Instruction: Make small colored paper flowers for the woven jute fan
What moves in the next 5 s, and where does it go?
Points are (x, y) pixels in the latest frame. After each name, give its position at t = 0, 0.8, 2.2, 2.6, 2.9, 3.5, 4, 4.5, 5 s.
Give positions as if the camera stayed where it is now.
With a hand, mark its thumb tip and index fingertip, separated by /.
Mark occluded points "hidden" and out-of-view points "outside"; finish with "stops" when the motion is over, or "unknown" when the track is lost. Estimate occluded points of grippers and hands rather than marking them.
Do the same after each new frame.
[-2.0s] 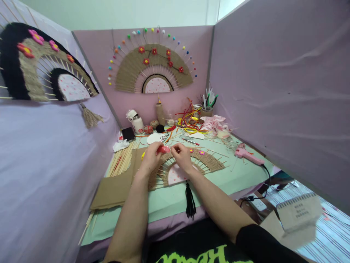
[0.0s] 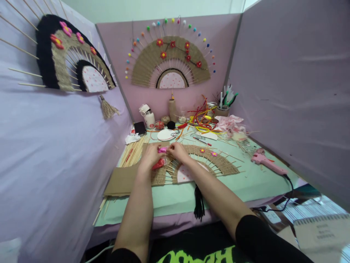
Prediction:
pink clay in a plastic bag: (163, 150) (168, 148) (170, 149) (169, 148) (165, 152) stops
small pink clay petal: hidden hidden hidden hidden (180, 143) (172, 141) (167, 140) (162, 139) (164, 141)
left hand: (165, 153)/(162, 147) (170, 152)/(171, 141) (170, 151)/(174, 146) (169, 150)/(172, 146) (164, 154)/(165, 151) (171, 142)/(172, 142) (168, 139)/(168, 140) (163, 136)/(164, 141) (166, 139)/(165, 134)
right hand: (167, 149)/(168, 151) (173, 146)/(173, 143) (175, 149)/(173, 149) (172, 148)/(175, 151) (179, 142)/(180, 143) (178, 144)/(176, 143) (175, 147)/(174, 146) stops

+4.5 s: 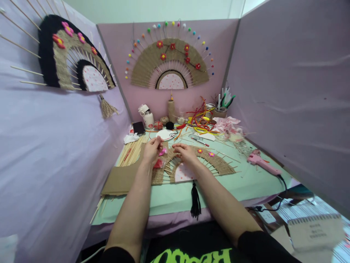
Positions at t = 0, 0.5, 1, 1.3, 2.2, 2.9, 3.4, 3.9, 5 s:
small pink clay petal: (160, 139) (163, 141) (166, 142) hidden hidden hidden hidden hidden (170, 147)
left hand: (162, 136)/(163, 141) (165, 139)/(164, 134) (166, 137)/(167, 142) (171, 142)/(167, 138) (158, 137)/(172, 134) (154, 138)/(169, 133) (156, 138)/(172, 134) (153, 137)/(170, 133) (152, 138)/(171, 133)
right hand: (174, 148)/(172, 147) (174, 149)/(172, 147) (176, 147)/(173, 146) (178, 143)/(176, 142) (173, 148)/(171, 148) (170, 155)/(167, 145) stops

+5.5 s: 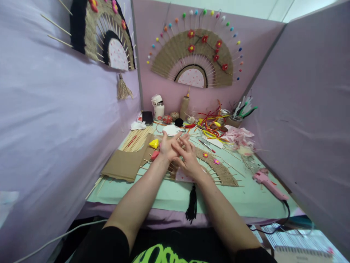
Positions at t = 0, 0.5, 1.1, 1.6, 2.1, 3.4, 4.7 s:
small pink clay petal: (178, 143) (177, 143) (191, 143) (199, 143) (196, 148) (195, 148) hidden
left hand: (163, 130)/(181, 129) (163, 128)/(179, 126) (168, 128)/(184, 130) (164, 127)/(178, 130) (165, 127)/(179, 130) (165, 127)/(179, 129) (168, 149)/(169, 145)
right hand: (173, 156)/(173, 142) (175, 152)/(175, 141) (187, 144)/(183, 142) (200, 144)/(197, 142) (197, 147)/(195, 147) (198, 147)/(194, 148) (199, 144)/(194, 142)

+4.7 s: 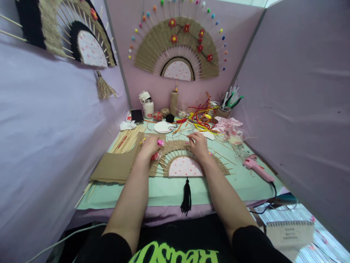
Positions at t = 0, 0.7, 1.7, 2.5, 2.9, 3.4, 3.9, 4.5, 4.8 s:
pink clay in a plastic bag: (160, 142) (175, 137) (176, 145) (160, 142) (155, 141) stops
small pink clay petal: hidden hidden hidden (184, 140) (179, 136) (176, 136) (175, 133) (178, 138) (180, 140)
left hand: (160, 147)/(161, 142) (175, 141)/(178, 132) (180, 148)/(179, 147) (163, 142)/(162, 138) (181, 136)/(178, 135) (178, 133)/(174, 137) (176, 134)/(173, 130) (178, 135)/(177, 131) (181, 137)/(179, 133)
right hand: (190, 138)/(185, 137) (186, 137)/(184, 135) (181, 146)/(179, 144) (183, 141)/(182, 141) (182, 143)/(177, 136) (185, 140)/(182, 138) (195, 134)/(192, 132) (186, 139)/(184, 136) (180, 141)/(179, 139)

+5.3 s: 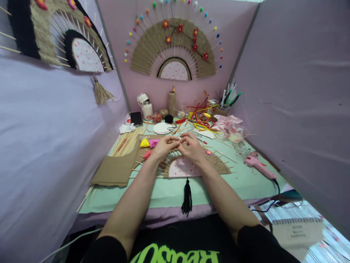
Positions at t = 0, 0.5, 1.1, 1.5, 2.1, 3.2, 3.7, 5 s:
small pink clay petal: (179, 141) hidden hidden hidden (166, 133) hidden hidden hidden
left hand: (181, 142)/(178, 139) (154, 130)/(154, 130) (155, 141)/(156, 139) (155, 141)/(157, 139) (165, 131)/(164, 129) (153, 130)/(171, 127) (153, 129)/(173, 127) (156, 130)/(173, 129)
right hand: (180, 143)/(180, 144) (168, 138)/(168, 140) (161, 141)/(160, 141) (160, 141)/(158, 142) (174, 135)/(171, 135) (171, 147)/(166, 140) stops

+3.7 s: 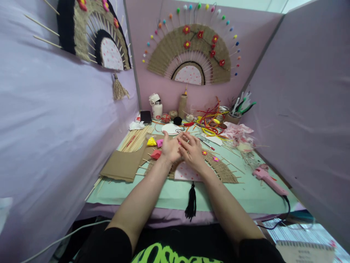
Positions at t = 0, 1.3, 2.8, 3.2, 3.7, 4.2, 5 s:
small pink clay petal: hidden hidden (178, 144) (180, 145) (200, 146) (196, 146) (197, 147)
left hand: (164, 129)/(184, 128) (166, 130)/(183, 131) (165, 129)/(181, 129) (166, 129)/(182, 130) (163, 128)/(177, 130) stops
right hand: (179, 148)/(176, 140) (178, 150)/(175, 142) (179, 148)/(175, 142) (182, 145)/(178, 144) (201, 143)/(199, 143) (198, 144)/(195, 147) (199, 144)/(196, 146)

